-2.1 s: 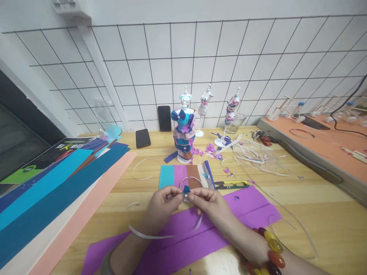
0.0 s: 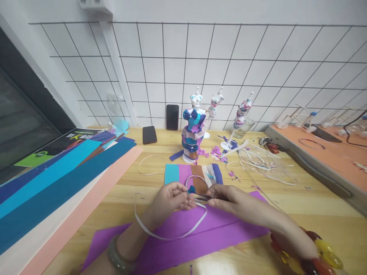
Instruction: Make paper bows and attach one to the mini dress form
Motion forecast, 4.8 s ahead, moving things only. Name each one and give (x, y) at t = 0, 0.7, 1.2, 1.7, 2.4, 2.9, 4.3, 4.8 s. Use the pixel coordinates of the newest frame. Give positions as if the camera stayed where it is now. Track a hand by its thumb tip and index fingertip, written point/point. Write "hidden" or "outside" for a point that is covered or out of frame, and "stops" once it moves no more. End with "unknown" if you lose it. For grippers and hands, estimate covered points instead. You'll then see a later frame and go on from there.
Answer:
teal paper bow: (192, 189) (197, 199) (198, 204) (191, 192) (182, 181) (169, 171) (195, 201) (191, 202)
yellow and black thread snips: (205, 199) (208, 205) (211, 205) (217, 191) (223, 177) stops
white tape backing strip: (163, 238) (162, 237) (162, 241) (161, 239) (159, 233) (155, 234) (145, 237) (144, 234)
left hand: (191, 193)/(187, 193) (197, 202)/(192, 200) (198, 205)/(192, 204) (192, 193)/(187, 194) (182, 183)/(179, 185) (168, 174)/(167, 176) (192, 203)/(191, 212) (188, 192)/(192, 205)
right hand: (210, 202)/(208, 204) (206, 209)/(202, 209) (206, 211)/(202, 212) unknown

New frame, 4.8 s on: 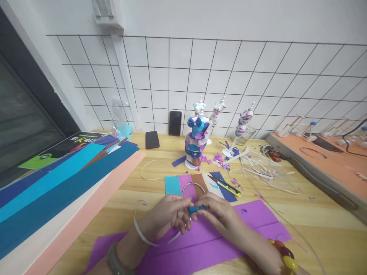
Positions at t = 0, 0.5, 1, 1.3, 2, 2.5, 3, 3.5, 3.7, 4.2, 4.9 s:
teal paper bow: (196, 209) (196, 212) (193, 206) (197, 205) (196, 201) (196, 204) (196, 203) (196, 199) (196, 201) stops
white tape backing strip: (148, 242) (149, 242) (147, 242) (148, 244) (153, 253) (154, 250) (155, 245) stops
left hand: (192, 199)/(196, 213) (196, 208)/(194, 206) (196, 210)/(194, 205) (197, 208)/(193, 203) (198, 209)/(194, 195) (198, 209)/(194, 199) (197, 208)/(193, 195) (196, 204)/(191, 192) (201, 208)/(198, 197) (194, 198)/(194, 199) (195, 198)/(193, 200)
right hand: (201, 212)/(195, 211) (203, 211)/(195, 210) (207, 210)/(193, 206) (209, 207)/(195, 197) (202, 202)/(197, 191) (200, 206)/(194, 195) (202, 202)/(196, 193) (200, 201)/(199, 210) (199, 201)/(197, 207) (200, 201)/(197, 207) (200, 198)/(200, 203)

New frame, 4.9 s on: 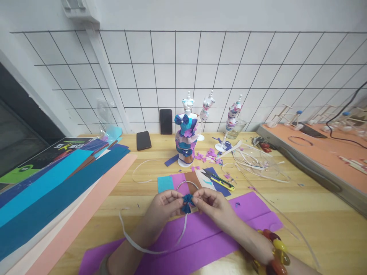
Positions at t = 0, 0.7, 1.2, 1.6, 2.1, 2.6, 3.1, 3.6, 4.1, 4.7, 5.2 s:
teal paper bow: (187, 203) (187, 205) (187, 201) (188, 205) (188, 199) (191, 202) (191, 204) (192, 209) (190, 203) stops
white tape backing strip: (146, 251) (145, 256) (143, 247) (145, 252) (145, 252) (146, 264) (145, 266) (145, 265) (145, 259) (189, 220) (192, 221)
left hand: (187, 199)/(185, 200) (191, 205)/(187, 205) (183, 198)/(185, 198) (186, 199)/(186, 200) (188, 204)/(185, 197) (192, 209)/(187, 192) (187, 204)/(184, 188) (188, 207)/(186, 188) (188, 204)/(185, 191) (190, 202)/(189, 202) (192, 204)/(189, 202)
right hand: (192, 198)/(193, 203) (190, 204)/(190, 209) (192, 197)/(194, 204) (192, 199)/(193, 205) (192, 198)/(194, 203) (190, 206)/(189, 188) (190, 206)/(188, 192) (191, 202)/(189, 193) (195, 197)/(194, 186) (195, 198)/(193, 188) (190, 203)/(186, 198)

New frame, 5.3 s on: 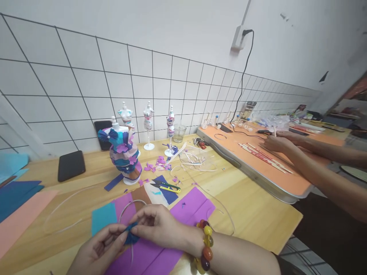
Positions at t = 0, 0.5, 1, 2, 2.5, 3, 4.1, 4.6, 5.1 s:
teal paper bow: (131, 232) (130, 233) (127, 235) (123, 234) (123, 242) (125, 235) (130, 224) stops
white tape backing strip: (132, 256) (129, 262) outside outside outside outside (119, 274) (119, 258) (123, 259)
left hand: (128, 233)/(129, 229) (131, 235)/(131, 231) (128, 233)/(129, 230) (123, 233)/(129, 226) (126, 237)/(132, 232) (122, 235)/(127, 219) (127, 230)/(125, 209) (126, 226)/(124, 206) (130, 225)/(126, 205)
right hand: (128, 233)/(127, 227) (130, 231)/(129, 228) (128, 234)/(132, 229) (126, 234)/(130, 222) (126, 234)/(128, 222) (127, 236)/(129, 221) (127, 227)/(132, 225) (130, 221)/(132, 223) (129, 221)/(133, 225)

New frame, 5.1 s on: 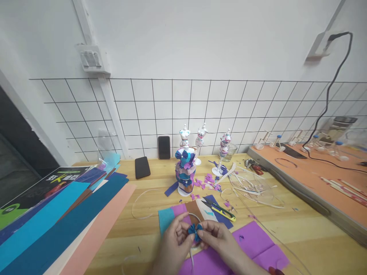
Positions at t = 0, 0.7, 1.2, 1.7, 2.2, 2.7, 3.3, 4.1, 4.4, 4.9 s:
left hand: (195, 235)/(189, 214) (195, 232)/(188, 215) (194, 233)/(188, 216) (192, 229)/(186, 216) (194, 230)/(188, 217) (196, 234)/(191, 219) (194, 236)/(188, 219) (194, 234)/(188, 220) (194, 235)/(188, 220) (191, 226)/(193, 232)
right hand: (198, 231)/(197, 236) (196, 234)/(193, 221) (197, 237)/(192, 220) (197, 237)/(193, 219) (198, 233)/(194, 217) (199, 237)/(193, 221) (199, 237)/(194, 233) (196, 242)/(192, 229) (198, 238)/(194, 236) (199, 236)/(195, 237)

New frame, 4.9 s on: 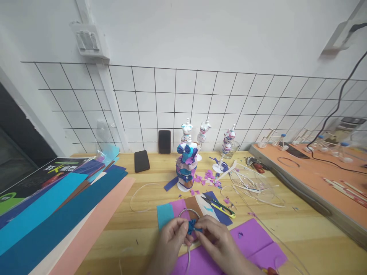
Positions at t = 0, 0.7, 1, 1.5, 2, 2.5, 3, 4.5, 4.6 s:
white tape backing strip: (189, 261) (193, 257) (195, 258) (193, 257) (190, 253) (189, 253) (191, 251) (191, 255) (191, 258)
left hand: (191, 222)/(193, 228) (196, 228)/(194, 234) (199, 231)/(193, 237) (195, 226)/(192, 229) (194, 228)/(193, 221) (194, 226)/(191, 224) (196, 227)/(193, 231) (196, 230)/(193, 225) (196, 234)/(196, 230)
right hand: (198, 233)/(195, 233) (198, 230)/(195, 231) (197, 229)/(194, 228) (197, 232)/(193, 232) (198, 231)/(193, 232) (198, 230)/(194, 229) (198, 229)/(194, 227) (195, 238)/(192, 216) (197, 237)/(193, 216)

